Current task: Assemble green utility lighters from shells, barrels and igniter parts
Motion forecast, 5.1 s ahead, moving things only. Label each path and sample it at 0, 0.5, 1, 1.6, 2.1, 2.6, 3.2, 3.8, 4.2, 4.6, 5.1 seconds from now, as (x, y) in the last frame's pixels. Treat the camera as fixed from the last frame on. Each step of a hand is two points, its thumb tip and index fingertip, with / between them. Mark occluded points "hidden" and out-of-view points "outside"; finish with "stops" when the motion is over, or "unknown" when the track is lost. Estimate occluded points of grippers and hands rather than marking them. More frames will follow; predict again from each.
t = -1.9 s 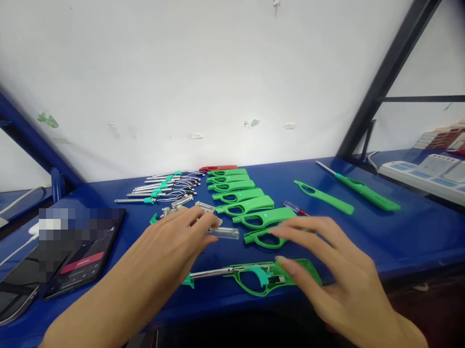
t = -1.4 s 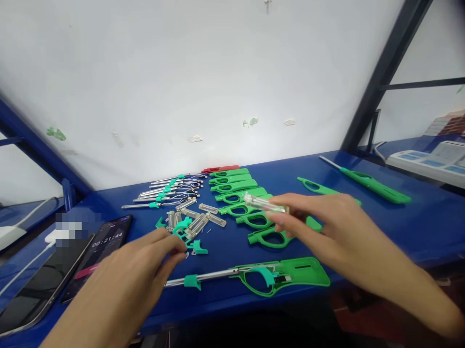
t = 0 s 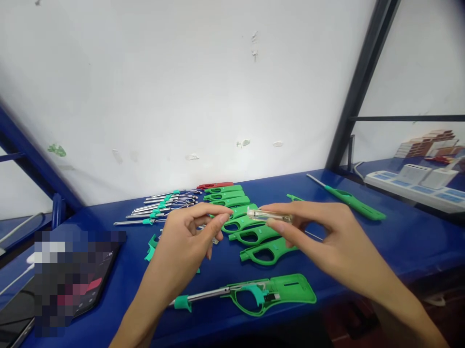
green lighter body with metal barrel: (251, 293) (251, 293) (251, 293) (251, 293) (251, 293) (267, 295) stops
clear plastic fuel tank: (270, 217) (261, 225) (255, 225) (260, 233) (298, 224) (288, 276) stops
left hand: (235, 215)/(235, 219) (246, 221)/(240, 221) (244, 219)/(216, 226) (246, 229)/(202, 239) (254, 248)/(258, 256) (260, 275)/(271, 284) stops
right hand: (267, 222)/(256, 214) (267, 228)/(252, 225) (289, 230)/(241, 222) (295, 242)/(238, 230) (298, 236)/(287, 222) (295, 272)/(282, 272) (295, 274)/(282, 273) (295, 275)/(282, 271) (294, 275)/(281, 271) (292, 280)/(280, 274) (295, 279)/(282, 270)

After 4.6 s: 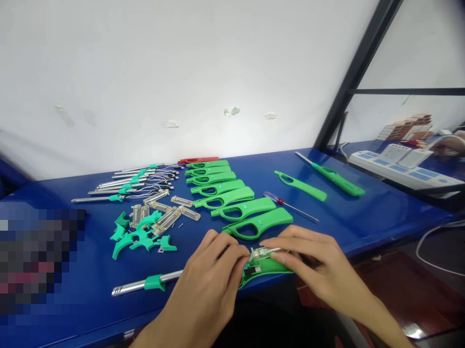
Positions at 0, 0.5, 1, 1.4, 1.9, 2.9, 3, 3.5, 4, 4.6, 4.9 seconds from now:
left hand: (241, 254)/(254, 261) (239, 254)/(253, 259) (241, 254)/(255, 258) (242, 254)/(255, 260) (243, 255)/(256, 261) (242, 270)/(249, 258) (241, 270)/(248, 258) (243, 271)/(252, 260) (246, 271)/(254, 257) stops
right hand: (275, 254)/(262, 249) (277, 254)/(265, 246) (276, 256)/(262, 243) (278, 257)/(263, 245) (278, 257)/(263, 245) (277, 250)/(267, 251) (277, 251)/(267, 252) (278, 255)/(270, 259) stops

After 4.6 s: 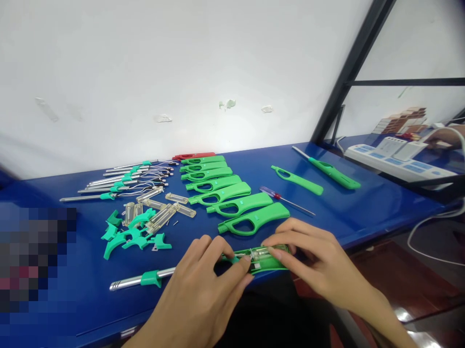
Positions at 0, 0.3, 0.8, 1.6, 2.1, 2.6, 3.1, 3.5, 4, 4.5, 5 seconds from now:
green lighter body with metal barrel: (248, 264) (248, 264) (248, 264) (249, 264) (235, 266) (224, 269) (225, 269) (227, 268) stops
green lighter shell cover: (299, 180) (299, 180) (299, 180) (299, 179) (307, 175) (247, 266) (243, 267) (245, 266) (246, 263) (247, 264) (240, 271)
left hand: (241, 270)/(250, 264) (242, 269)/(251, 262) (242, 271)/(251, 263) (241, 269)/(252, 251) (210, 259)/(232, 241) (192, 277)/(207, 247) (193, 267)/(211, 263) (192, 264)/(211, 265) (191, 263)/(211, 263) (189, 267)/(213, 267) (200, 276)/(213, 267)
right hand: (274, 250)/(264, 251) (274, 250)/(264, 252) (274, 250)/(264, 251) (307, 185)/(303, 174) (319, 185)/(316, 168) (281, 274)/(260, 250) (280, 271)/(259, 253) (280, 270)/(257, 251) (280, 270)/(259, 254) (284, 269)/(258, 254) (279, 270)/(263, 262)

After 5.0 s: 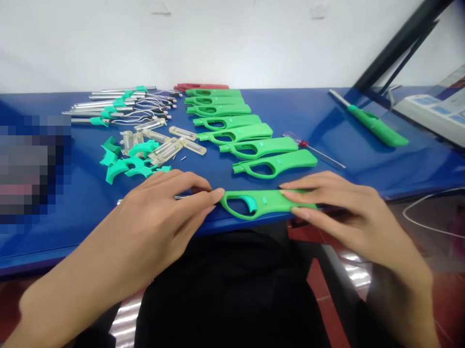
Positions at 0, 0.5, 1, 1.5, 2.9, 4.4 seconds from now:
green lighter body with metal barrel: (243, 201) (242, 200) (244, 194) (250, 196) (252, 198) (274, 189)
green lighter shell cover: (267, 202) (267, 202) (274, 195) (297, 192) (303, 197) (299, 181)
left hand: (212, 205)/(225, 200) (179, 210)/(186, 199) (184, 201)/(191, 195) (206, 203)/(222, 182) (197, 202)/(228, 186) (164, 154)/(173, 161)
right hand: (296, 210)/(282, 202) (292, 213)/(282, 201) (290, 207)/(281, 188) (296, 206)/(290, 181) (298, 209)/(287, 191) (337, 153)/(328, 148)

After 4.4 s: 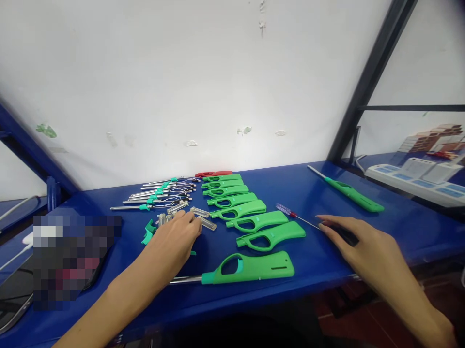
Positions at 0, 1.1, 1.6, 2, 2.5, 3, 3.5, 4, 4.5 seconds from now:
screwdriver with clear and red handle: (300, 218) (311, 188) (350, 204) (344, 208) (343, 210) (337, 215) (326, 222) (346, 211) (349, 209)
left hand: (189, 232)/(195, 237) (247, 226)/(241, 246) (271, 238)/(279, 245) (283, 247)/(289, 237) (288, 249)/(297, 248) (284, 249)/(298, 245) (282, 245)/(299, 245) (286, 243)/(297, 242) (286, 242)/(298, 243)
right hand: (322, 226)/(317, 218) (307, 179)/(303, 157) (359, 197)/(383, 161) (349, 201)/(373, 166) (350, 204)/(362, 171) (340, 210)/(347, 183) (340, 221)/(345, 191) (354, 203)/(368, 174) (363, 200)/(379, 169)

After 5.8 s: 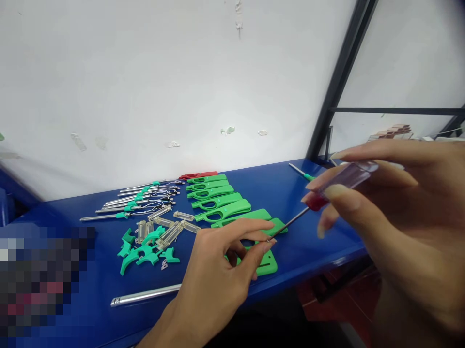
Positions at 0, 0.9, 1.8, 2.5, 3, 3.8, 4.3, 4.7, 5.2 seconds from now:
green lighter body with metal barrel: (262, 267) (202, 279) (201, 279) (199, 280) (196, 287) (195, 287) (194, 287) (195, 287) (200, 284)
screwdriver with clear and red handle: (315, 200) (280, 228) (283, 229) (280, 225) (281, 230) (279, 228) (281, 230) (295, 231) (282, 237)
left hand: (271, 241)/(278, 233) (263, 256)/(273, 259) (266, 270)/(275, 247) (269, 271)/(274, 264) (269, 272)/(274, 264) (270, 272)/(274, 266) (270, 271)/(273, 267) (271, 269)/(277, 259) (272, 252)/(277, 257)
right hand: (325, 190)/(343, 158) (282, 216)/(265, 218) (273, 220)/(271, 220) (277, 221)/(263, 209) (281, 220)/(261, 216) (281, 220)/(256, 211) (286, 225)/(264, 218) (269, 233)/(300, 235) (282, 232)/(276, 232)

